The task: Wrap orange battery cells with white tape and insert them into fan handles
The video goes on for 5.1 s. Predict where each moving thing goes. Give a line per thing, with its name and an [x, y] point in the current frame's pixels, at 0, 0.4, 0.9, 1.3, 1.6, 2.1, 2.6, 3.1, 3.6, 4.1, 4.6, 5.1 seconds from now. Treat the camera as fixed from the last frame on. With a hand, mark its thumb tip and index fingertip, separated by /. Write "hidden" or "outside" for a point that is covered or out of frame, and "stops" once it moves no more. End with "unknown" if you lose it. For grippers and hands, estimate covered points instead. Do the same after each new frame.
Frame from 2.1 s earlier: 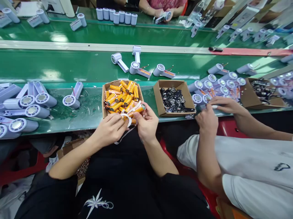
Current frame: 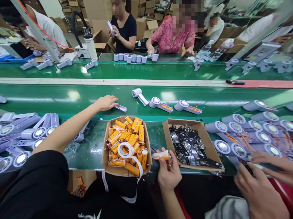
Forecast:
white tape roll: [125, 150] [125, 150] [125, 150] [125, 150] [125, 150] [125, 150] [125, 150] [125, 150] [130, 150] [95, 157] [86, 174] [117, 191]
orange battery cell: [162, 156] [157, 154] [108, 100] [113, 104] [119, 103] [126, 106] [129, 107] [136, 111] [135, 141] stops
orange battery cell: hidden hidden hidden hidden hidden hidden hidden hidden hidden hidden [137, 159] [137, 173]
lavender fan housing: [117, 106] [123, 108] [126, 106] [125, 109] [125, 108] [129, 108] [128, 106] [132, 105] [130, 134] stops
left hand: [118, 105]/[118, 101] [120, 108]/[122, 108] [123, 107]/[126, 108] [127, 108]/[128, 107] [130, 105]/[131, 105] [132, 104]/[133, 103] [135, 102]/[135, 102] [129, 114]/[133, 110] [123, 152]/[129, 148] [86, 158]/[97, 159] [86, 177]/[92, 179] [109, 190]/[118, 191]
right hand: [161, 157]/[168, 150] [161, 154]/[174, 149] [129, 102]/[130, 92] [129, 105]/[131, 101] [133, 102]/[137, 98] [136, 107]/[136, 103] [134, 112]/[134, 107] [138, 109]/[136, 106] [133, 120]/[134, 120] [110, 218]/[119, 204] [129, 161]/[135, 159] [138, 176]/[137, 165]

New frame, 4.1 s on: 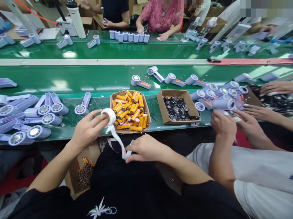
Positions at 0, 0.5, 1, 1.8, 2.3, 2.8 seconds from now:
white tape roll: [108, 116] [105, 127] [129, 139] [127, 137] [133, 137] [142, 138]
orange battery cell: hidden [140, 120] [143, 124] [134, 133] [136, 132] [175, 106]
left hand: [100, 121]/[109, 120] [103, 133]/[108, 132] [122, 142]/[129, 141] [119, 141]/[122, 148] [120, 150]/[126, 162] [136, 144]/[138, 144]
right hand: [126, 156]/[130, 150] [134, 123]/[138, 120] [144, 124]/[142, 120] [134, 138]/[130, 131] [135, 140]/[131, 132] [165, 113]/[168, 101]

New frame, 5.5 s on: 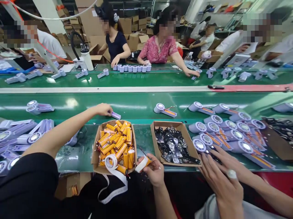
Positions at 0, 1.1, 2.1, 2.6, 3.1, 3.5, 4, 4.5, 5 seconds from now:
white tape roll: [111, 162] [111, 162] [113, 160] [89, 151] [98, 157] [103, 162] [102, 163] [109, 178] [115, 198]
orange battery cell: [144, 163] [125, 114] [150, 111] stops
orange battery cell: hidden hidden hidden hidden [118, 153] [121, 148] [113, 161] [107, 173] [120, 164]
lavender fan housing: [113, 114] [121, 114] [143, 112] stops
left hand: [110, 117]/[112, 116] [120, 110]/[121, 111] [108, 166]/[110, 165] [84, 154]/[87, 154] unknown
right hand: [188, 182]/[196, 159] [123, 117]/[121, 113] [117, 170]/[120, 171] [100, 210]/[107, 199] [120, 149]/[120, 143] [128, 143]/[124, 134] [115, 157]/[114, 142] [113, 174]/[111, 169] [128, 154]/[135, 147]

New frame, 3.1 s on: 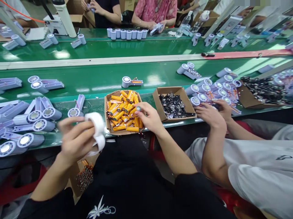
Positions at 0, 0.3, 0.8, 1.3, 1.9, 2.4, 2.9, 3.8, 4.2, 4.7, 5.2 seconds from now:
white tape roll: [114, 121] [119, 125] [119, 126] [127, 136] [139, 144] [118, 113] [118, 113] [118, 113] [118, 113] [118, 113] [117, 111]
orange battery cell: [136, 110] [139, 105] [139, 111] [131, 125] [144, 115] [167, 123] [171, 116] [122, 82] [122, 79] [123, 71] [123, 71]
lavender fan housing: [44, 86] [44, 86] [44, 86] [44, 86] [44, 86] [44, 86] [86, 75] [113, 80] [117, 78] [123, 77] [123, 77]
right hand: [133, 112]/[130, 108] [140, 104]/[135, 98] [132, 115]/[127, 105] [131, 131]/[127, 129] [145, 111]/[148, 107] [166, 123]/[170, 119] [168, 115]/[168, 109] [119, 86]/[119, 82] [117, 88]/[118, 86] [141, 107]/[136, 105] [141, 124]/[138, 122]

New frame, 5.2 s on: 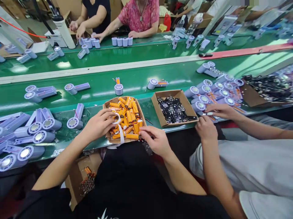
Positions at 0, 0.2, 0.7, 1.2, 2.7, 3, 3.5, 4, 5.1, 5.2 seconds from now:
white tape roll: [115, 119] [115, 125] [86, 130] [109, 139] [118, 123] stops
orange battery cell: hidden hidden [114, 125] hidden [154, 126] [145, 114] [91, 79] [95, 84] [106, 88] [107, 89]
lavender fan housing: [75, 88] [75, 88] [75, 88] [75, 88] [93, 87] [98, 88] [98, 90] [102, 90] [109, 90] [110, 90]
left hand: [115, 124]/[117, 120] [113, 130]/[115, 129] [86, 136]/[92, 134] [102, 142]/[112, 143] [95, 88]/[95, 87] [97, 93]/[98, 89] [101, 88]/[101, 88] [105, 87]/[105, 87] [111, 87]/[112, 86] [111, 86]/[112, 85]
right hand: [140, 132]/[136, 130] [121, 139]/[122, 137] [118, 136]/[115, 131] unknown

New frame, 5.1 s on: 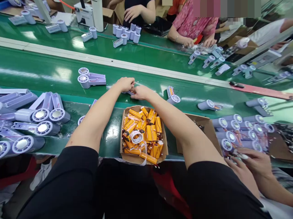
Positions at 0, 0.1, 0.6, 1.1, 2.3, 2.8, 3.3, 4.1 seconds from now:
white tape roll: [136, 137] [136, 137] [134, 138] [114, 146] [131, 155] [135, 158] [129, 159] [135, 166]
orange battery cell: [133, 92] [137, 95] [204, 152] stops
orange battery cell: hidden hidden hidden hidden [142, 152] [146, 154] [183, 153] [154, 159]
lavender fan housing: [130, 92] [131, 93] [141, 96] stops
left hand: [132, 88]/[132, 87] [132, 87]/[133, 86] [133, 144]/[134, 139] [103, 148]/[113, 149] [128, 163]/[132, 165] [130, 163]/[136, 165] [123, 162]/[133, 165] [135, 181]/[140, 182]
right hand: [131, 97]/[131, 94] [132, 97]/[132, 94] [145, 150]/[146, 147] [132, 185]/[133, 182] [140, 161]/[135, 150] [142, 163]/[140, 144] [176, 158]/[176, 135] [159, 163]/[156, 144]

